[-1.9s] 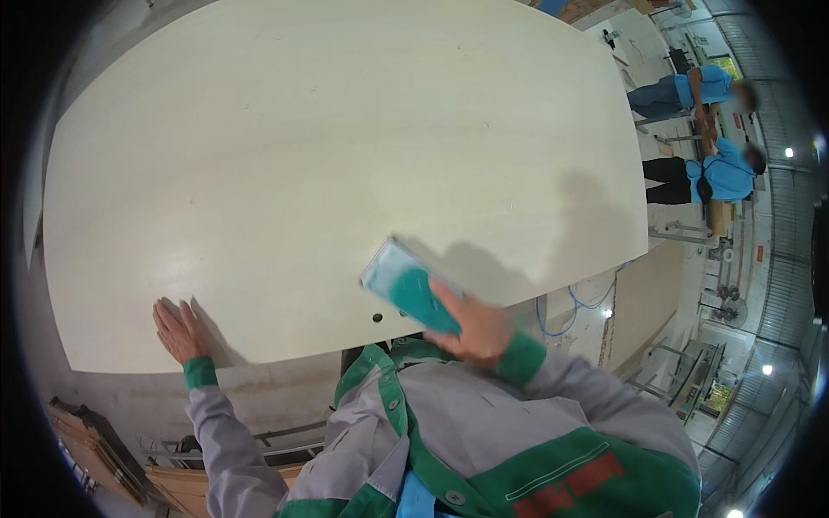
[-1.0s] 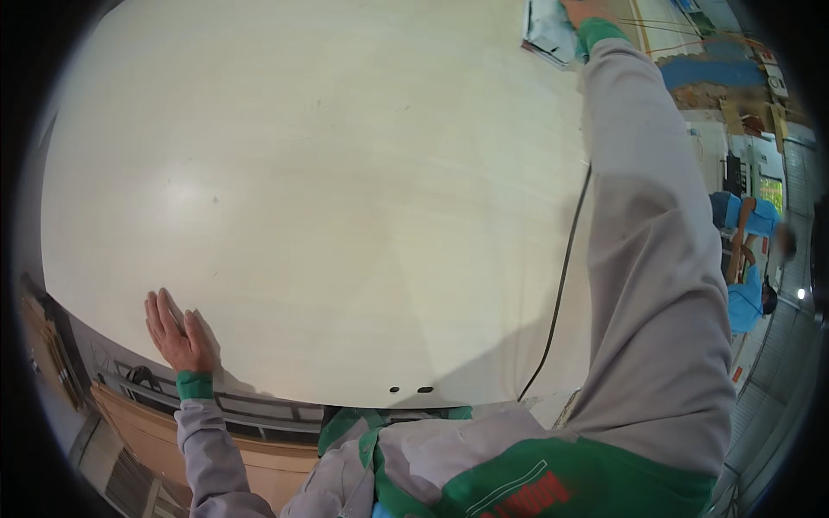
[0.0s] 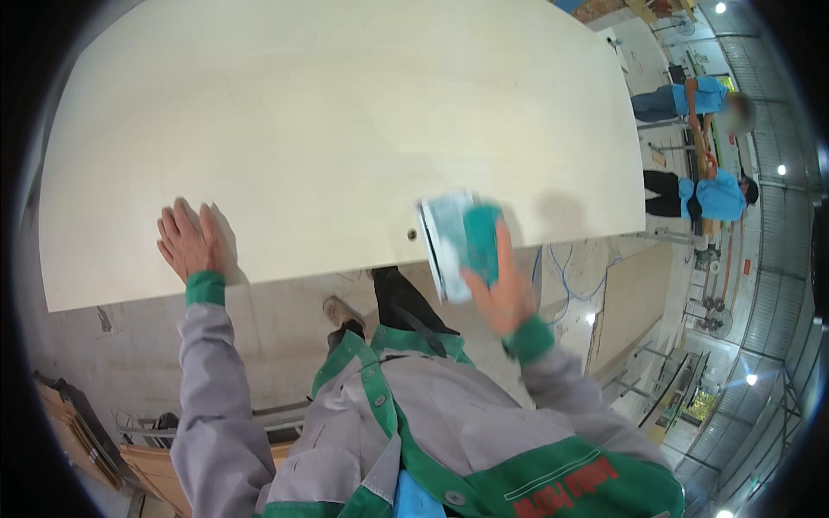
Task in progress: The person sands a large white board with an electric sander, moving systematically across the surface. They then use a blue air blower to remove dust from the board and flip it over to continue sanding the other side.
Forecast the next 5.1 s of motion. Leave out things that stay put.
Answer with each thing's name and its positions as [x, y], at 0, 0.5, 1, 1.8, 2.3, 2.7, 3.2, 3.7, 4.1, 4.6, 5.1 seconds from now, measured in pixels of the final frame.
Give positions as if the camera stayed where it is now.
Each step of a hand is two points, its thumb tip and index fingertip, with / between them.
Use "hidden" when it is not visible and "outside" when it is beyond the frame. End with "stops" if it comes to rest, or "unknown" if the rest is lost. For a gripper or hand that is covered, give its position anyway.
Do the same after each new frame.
green electric sander: [466, 246] [442, 34] outside [282, 268] outside outside [313, 41] [287, 252] [287, 47] outside outside
left hand: [205, 207]/[175, 201] [207, 233]/[172, 223] [207, 237]/[172, 223] [152, 228]/[130, 225] [123, 255]/[107, 251] [122, 259]/[107, 252] [128, 235]/[111, 233] [130, 241]/[115, 237] [126, 253]/[114, 250] [120, 261]/[111, 255] [117, 254]/[108, 249]
right hand: [468, 272]/[502, 223] [442, 34]/[472, 1] outside [308, 310]/[296, 233] outside outside [303, 25]/outside [287, 288]/[325, 222] [279, 50]/outside outside outside

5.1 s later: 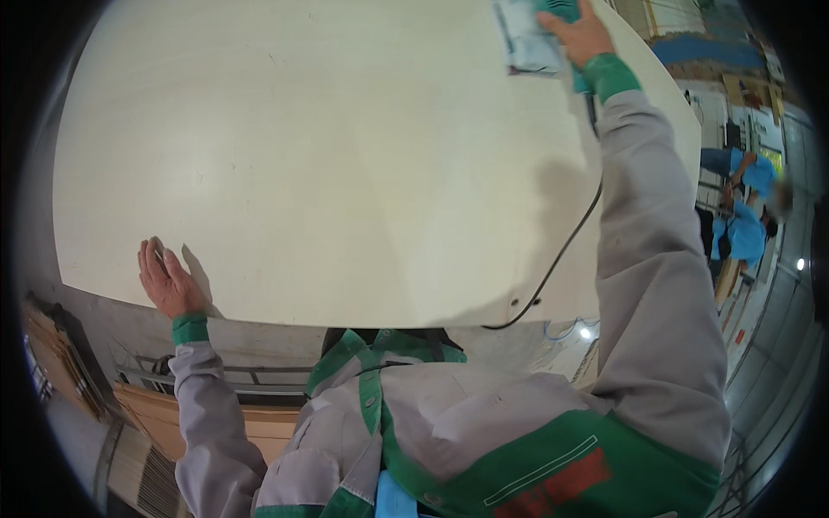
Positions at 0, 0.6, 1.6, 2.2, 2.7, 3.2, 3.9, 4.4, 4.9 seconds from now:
green electric sander: [539, 28] [542, 307] [214, 236] [389, 321] [103, 291] [311, 295] [395, 318] [162, 176] [202, 251]
left hand: [165, 251]/[151, 238] [161, 229]/[137, 226] [129, 268]/[126, 234] [464, 380]/[438, 349] [64, 271]/[79, 262] [290, 253]/[277, 234] [462, 343]/[435, 314] [124, 133]/[141, 135] [198, 235]/[191, 217]
right hand: [546, 18]/outside [537, 324]/[588, 296] [226, 247]/[183, 177] [471, 358]/[450, 340] [102, 295]/[90, 260] [319, 305]/[307, 260] [456, 345]/[439, 314] [174, 195]/[169, 129] [243, 301]/[247, 225]

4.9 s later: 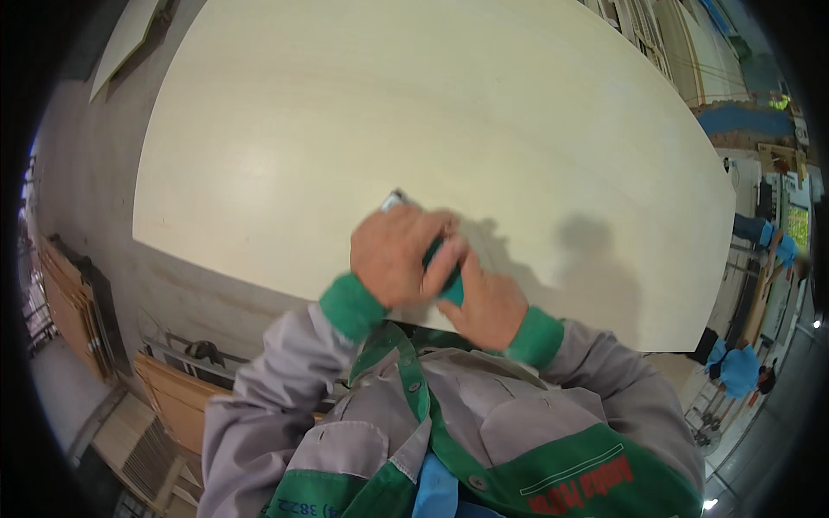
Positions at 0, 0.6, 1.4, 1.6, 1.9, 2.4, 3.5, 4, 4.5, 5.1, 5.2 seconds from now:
green electric sander: [427, 254] [508, 95] [531, 228] [564, 115] [580, 36] [571, 21] [335, 198] outside outside [289, 261] [235, 247]
left hand: [463, 241]/[454, 223] [571, 30]/[543, 31] [499, 193]/[496, 154] [254, 87]/[233, 79] [178, 156]/[181, 174] [179, 152]/[182, 174] [198, 145]/[209, 161] [194, 156]/[203, 177] [194, 148]/[203, 165] [198, 159]/[219, 172] [198, 162]/[220, 173]
right hand: [441, 305]/[461, 241] [531, 80]/[554, 47] [523, 254]/[579, 214] [565, 118]/[607, 97] [579, 22]/[616, 15] [573, 8]/outside [335, 221]/[385, 152] outside outside [290, 289]/[326, 235] [242, 275]/[259, 213]

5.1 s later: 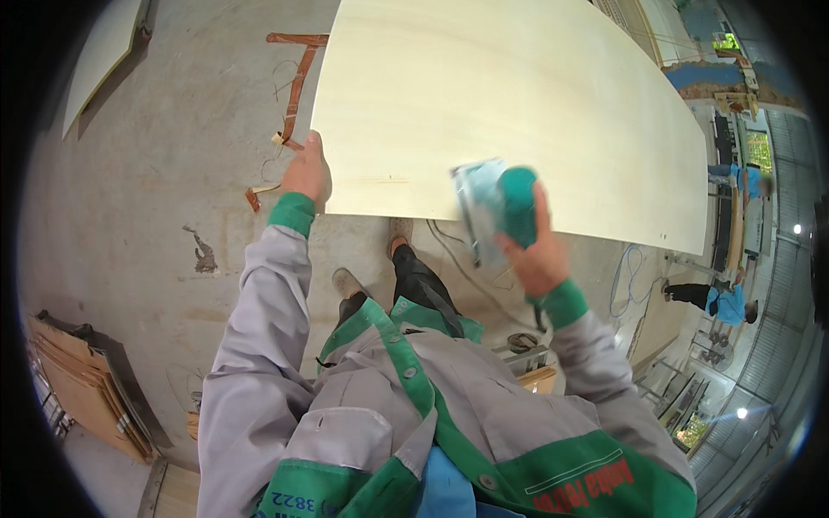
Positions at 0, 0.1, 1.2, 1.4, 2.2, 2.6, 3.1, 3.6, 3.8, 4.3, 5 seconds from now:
green electric sander: [499, 210] [451, 204] outside [350, 6] [280, 152] [484, 209] [360, 160] [394, 172] [406, 217] [499, 213] [281, 203]
left hand: [311, 134]/[315, 156] [312, 138]/[317, 157] [313, 150]/[318, 180] [305, 141]/[306, 159] [255, 101]/[252, 111] [541, 183]/[519, 183] [333, 95]/[316, 106] [359, 115]/[338, 130] [358, 176]/[336, 180] [553, 196]/[531, 186] [245, 163]/[247, 173]
right hand: [502, 235]/[542, 180] [460, 230]/[493, 164] outside [353, 4]/outside [291, 160]/[290, 125] [521, 226]/[502, 190] [364, 157]/[346, 115] [385, 182]/[368, 138] [395, 226]/[369, 192] [538, 233]/[525, 209] [293, 219]/[272, 181]

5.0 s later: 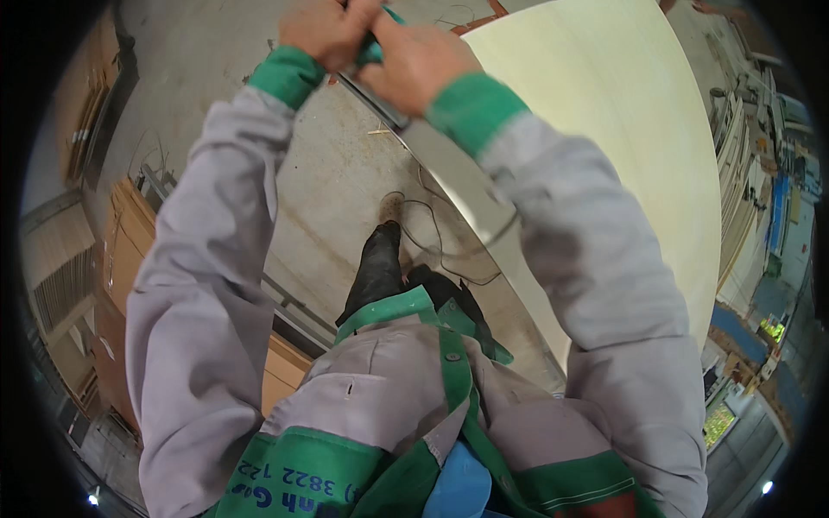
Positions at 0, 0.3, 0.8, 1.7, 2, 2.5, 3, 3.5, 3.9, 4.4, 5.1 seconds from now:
green electric sander: [372, 62] [461, 140] [589, 363] [636, 145] [608, 232] [659, 245] [614, 35] [591, 20] [491, 48] [451, 51] [395, 84]
left hand: [385, 2]/[374, 15] [496, 73]/[467, 72] [609, 401]/[612, 381] [661, 121]/[636, 86] [434, 61]/[392, 24] [399, 51]/[363, 79] [404, 50]/[376, 81] [420, 71]/[408, 96] [378, 117]/[394, 116] [505, 30]/[502, 26] [447, 98]/[434, 92]
right hand: [367, 82]/[384, 41] [458, 145]/[474, 109] [585, 394]/[602, 373] [642, 152]/[671, 128] [598, 261]/[640, 225] [655, 255]/[691, 246] [620, 30]/[646, 7] [594, 8]/outside [482, 64]/[558, 38] [426, 66]/[490, 38] [365, 147]/[427, 115]

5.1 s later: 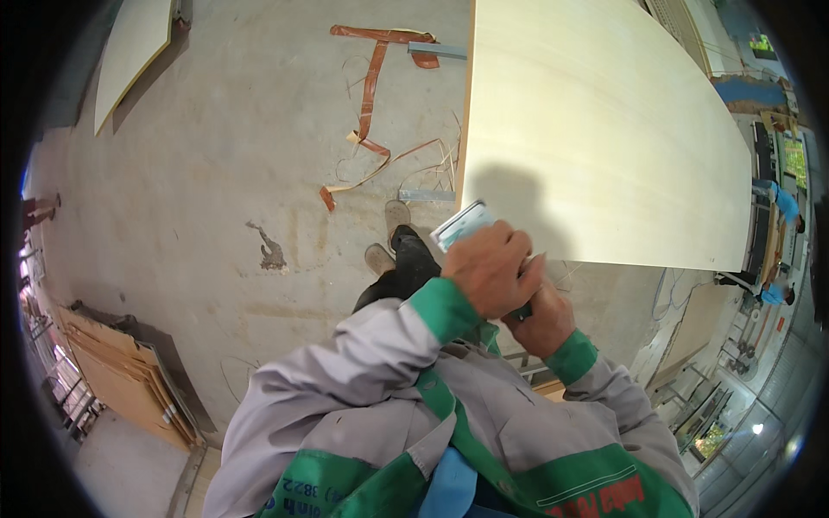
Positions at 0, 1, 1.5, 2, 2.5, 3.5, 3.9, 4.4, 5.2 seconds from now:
green electric sander: [482, 251] [528, 59] [508, 5] outside outside outside outside outside outside
left hand: [536, 248]/[522, 247] [545, 29]/[538, 28] outside outside outside outside outside outside outside
right hand: [498, 299]/[516, 250] [520, 68]/[539, 40] [505, 48]/[519, 28] outside [518, 17]/outside [534, 41]/[547, 6] outside outside outside

